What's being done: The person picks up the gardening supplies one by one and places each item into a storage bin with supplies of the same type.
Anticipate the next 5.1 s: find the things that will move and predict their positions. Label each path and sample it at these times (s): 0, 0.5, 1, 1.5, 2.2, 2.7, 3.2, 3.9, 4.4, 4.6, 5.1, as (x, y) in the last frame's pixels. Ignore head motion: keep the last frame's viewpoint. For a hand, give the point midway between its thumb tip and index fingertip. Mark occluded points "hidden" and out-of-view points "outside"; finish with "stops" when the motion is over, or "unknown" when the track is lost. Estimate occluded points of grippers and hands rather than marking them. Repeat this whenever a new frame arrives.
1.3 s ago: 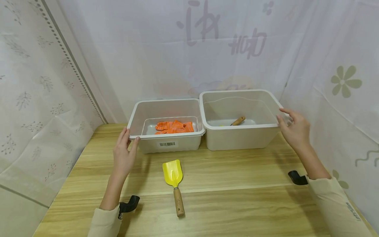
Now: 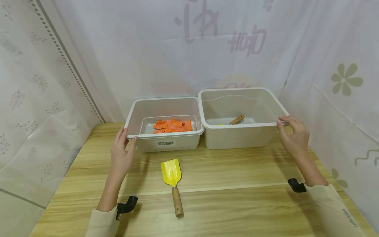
left hand: (126, 133) (127, 134) (125, 138) (132, 144) (148, 149) (157, 155) (161, 163) (169, 177) (171, 183) (169, 182) (171, 184)

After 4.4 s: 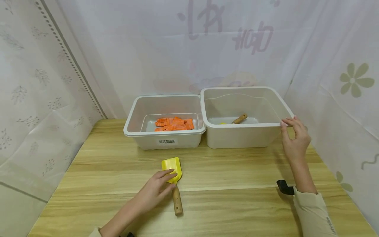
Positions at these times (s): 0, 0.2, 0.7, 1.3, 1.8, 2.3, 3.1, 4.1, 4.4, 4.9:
yellow trowel with wooden handle: (175, 181) (175, 181) (174, 181) (175, 181) (175, 181) (175, 180) (175, 177) (174, 172) (174, 171) (177, 170)

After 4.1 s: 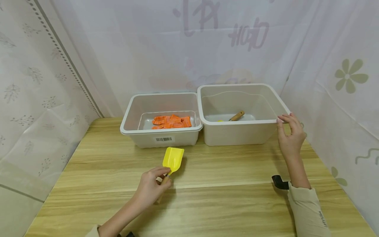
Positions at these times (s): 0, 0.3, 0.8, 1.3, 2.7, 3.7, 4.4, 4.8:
yellow trowel with wooden handle: (171, 170) (172, 169) (174, 168) (177, 166) (189, 158) (195, 148) (198, 142) (199, 139)
left hand: (165, 177) (165, 177) (166, 176) (169, 174) (180, 168) (185, 158) (189, 152) (190, 147)

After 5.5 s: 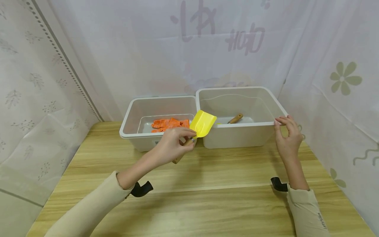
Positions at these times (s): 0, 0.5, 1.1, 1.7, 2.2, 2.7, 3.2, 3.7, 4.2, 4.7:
yellow trowel with wooden handle: (200, 133) (199, 129) (203, 124) (204, 122) (206, 120) (207, 119) (210, 117) (213, 115) (214, 113) (218, 111)
left hand: (190, 141) (189, 136) (194, 131) (196, 129) (198, 127) (199, 125) (201, 122) (204, 120) (206, 118) (209, 116)

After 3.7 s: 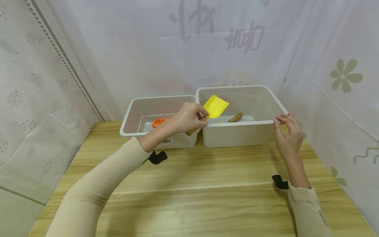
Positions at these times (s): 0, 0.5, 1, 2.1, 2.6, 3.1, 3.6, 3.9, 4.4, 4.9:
yellow trowel with wooden handle: (212, 114) (213, 111) (217, 110) (222, 105) (222, 101) (224, 98) (227, 97) (228, 97) (230, 97) (232, 100)
left hand: (203, 119) (205, 117) (208, 115) (213, 109) (214, 106) (216, 103) (219, 101) (220, 101) (222, 101) (224, 103)

